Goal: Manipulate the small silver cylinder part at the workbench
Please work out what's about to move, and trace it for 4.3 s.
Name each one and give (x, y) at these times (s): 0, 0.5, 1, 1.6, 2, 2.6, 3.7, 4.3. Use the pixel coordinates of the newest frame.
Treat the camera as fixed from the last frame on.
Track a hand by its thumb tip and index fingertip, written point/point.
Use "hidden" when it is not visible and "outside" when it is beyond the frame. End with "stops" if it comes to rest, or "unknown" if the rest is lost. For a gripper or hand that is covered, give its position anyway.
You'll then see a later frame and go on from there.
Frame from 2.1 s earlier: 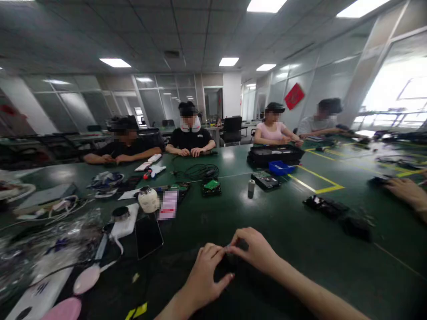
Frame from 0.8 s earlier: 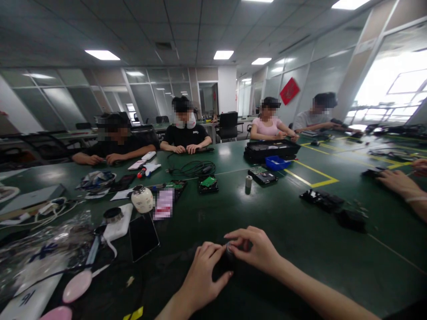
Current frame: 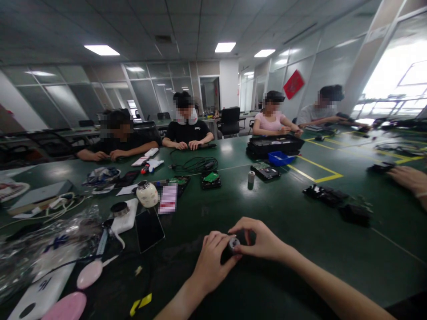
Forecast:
small silver metal cylinder: (234, 245) (232, 244) (234, 246) (235, 249) (233, 249) (231, 240) (227, 223) (227, 223)
left hand: (238, 256)/(237, 241) (240, 255)/(237, 246) (231, 248)/(232, 229) (234, 241)/(237, 241) (211, 235)/(212, 236) (218, 230)/(219, 230) (227, 221)/(231, 217) (227, 219)/(227, 222)
right hand: (236, 249)/(230, 234) (232, 247)/(240, 243) (241, 275)/(227, 228) (232, 268)/(227, 245) (232, 266)/(227, 248) (231, 256)/(224, 240) (224, 234)/(220, 222) (223, 234)/(221, 225)

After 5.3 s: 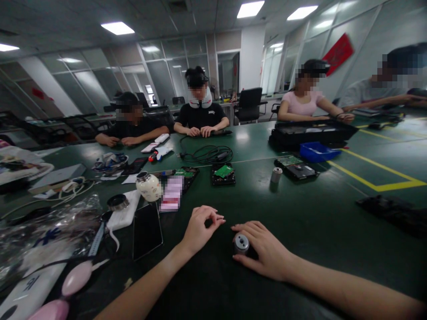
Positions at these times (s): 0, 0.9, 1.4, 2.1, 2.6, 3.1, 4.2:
left hand: (223, 221)/(216, 226) (240, 243)/(238, 246) (246, 244)/(243, 241) (232, 227)/(227, 226) (221, 222)/(222, 217) (241, 239)/(245, 238) (244, 245)/(243, 239)

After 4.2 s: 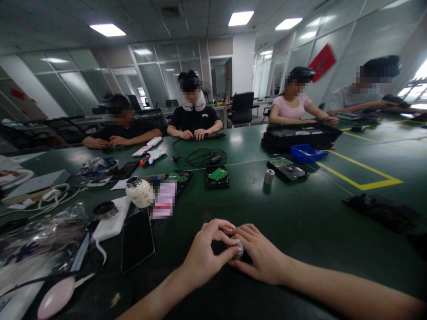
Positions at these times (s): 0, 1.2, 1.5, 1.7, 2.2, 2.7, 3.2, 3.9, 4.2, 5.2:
left hand: (238, 249)/(237, 243) (238, 245)/(232, 249) (235, 244)/(231, 248) (235, 244)/(232, 246) (236, 245)/(239, 241) (223, 227)/(218, 224) (214, 222)/(212, 223) (233, 244)/(235, 245) (235, 244)/(241, 239) (211, 223)/(211, 220)

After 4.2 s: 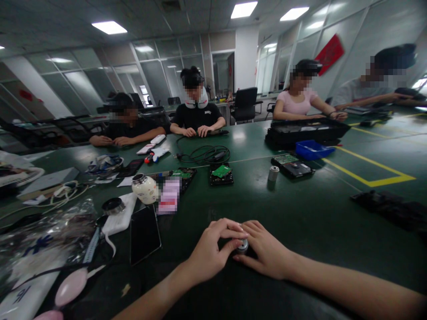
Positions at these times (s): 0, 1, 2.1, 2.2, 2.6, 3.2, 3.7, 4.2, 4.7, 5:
left hand: (240, 240)/(247, 234) (215, 219)/(216, 216) (241, 241)/(241, 239) (240, 240)/(241, 237) (241, 242)/(239, 238) (241, 243)/(241, 240) (242, 244)/(242, 239) (240, 240)/(230, 247) (217, 214)/(210, 216) (221, 221)/(217, 216)

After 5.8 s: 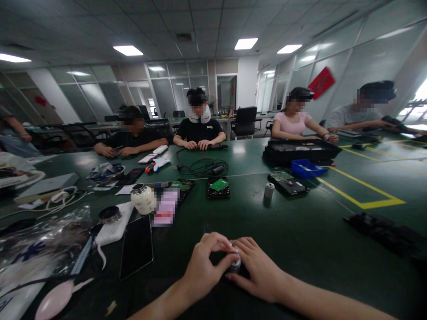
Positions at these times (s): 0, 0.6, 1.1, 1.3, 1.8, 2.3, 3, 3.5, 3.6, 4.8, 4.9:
left hand: (236, 256)/(231, 250) (242, 279)/(234, 238) (243, 284)/(240, 252) stops
right hand: (229, 279)/(224, 258) (240, 268)/(230, 252) (244, 233)/(238, 232) (251, 230)/(247, 227) (242, 241)/(238, 238) (231, 261)/(232, 258) (250, 226)/(249, 225) (233, 253)/(233, 250) (232, 256)/(231, 252) (231, 257)/(233, 259) (232, 256)/(237, 259)

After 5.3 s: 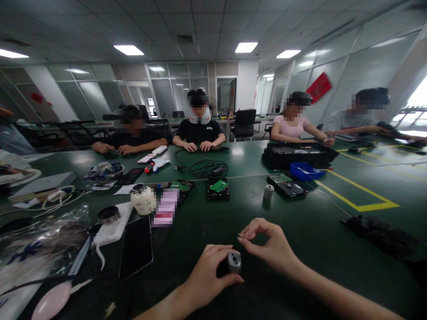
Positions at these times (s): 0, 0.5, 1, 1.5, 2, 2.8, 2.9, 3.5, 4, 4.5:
right hand: (241, 239)/(248, 240) (250, 230)/(252, 231) (235, 256)/(238, 265) (233, 260)/(241, 262) (236, 260)/(242, 262) (248, 230)/(255, 235) (243, 243)/(252, 250) (232, 260)/(244, 273) (232, 259)/(234, 257) (245, 224)/(245, 227)

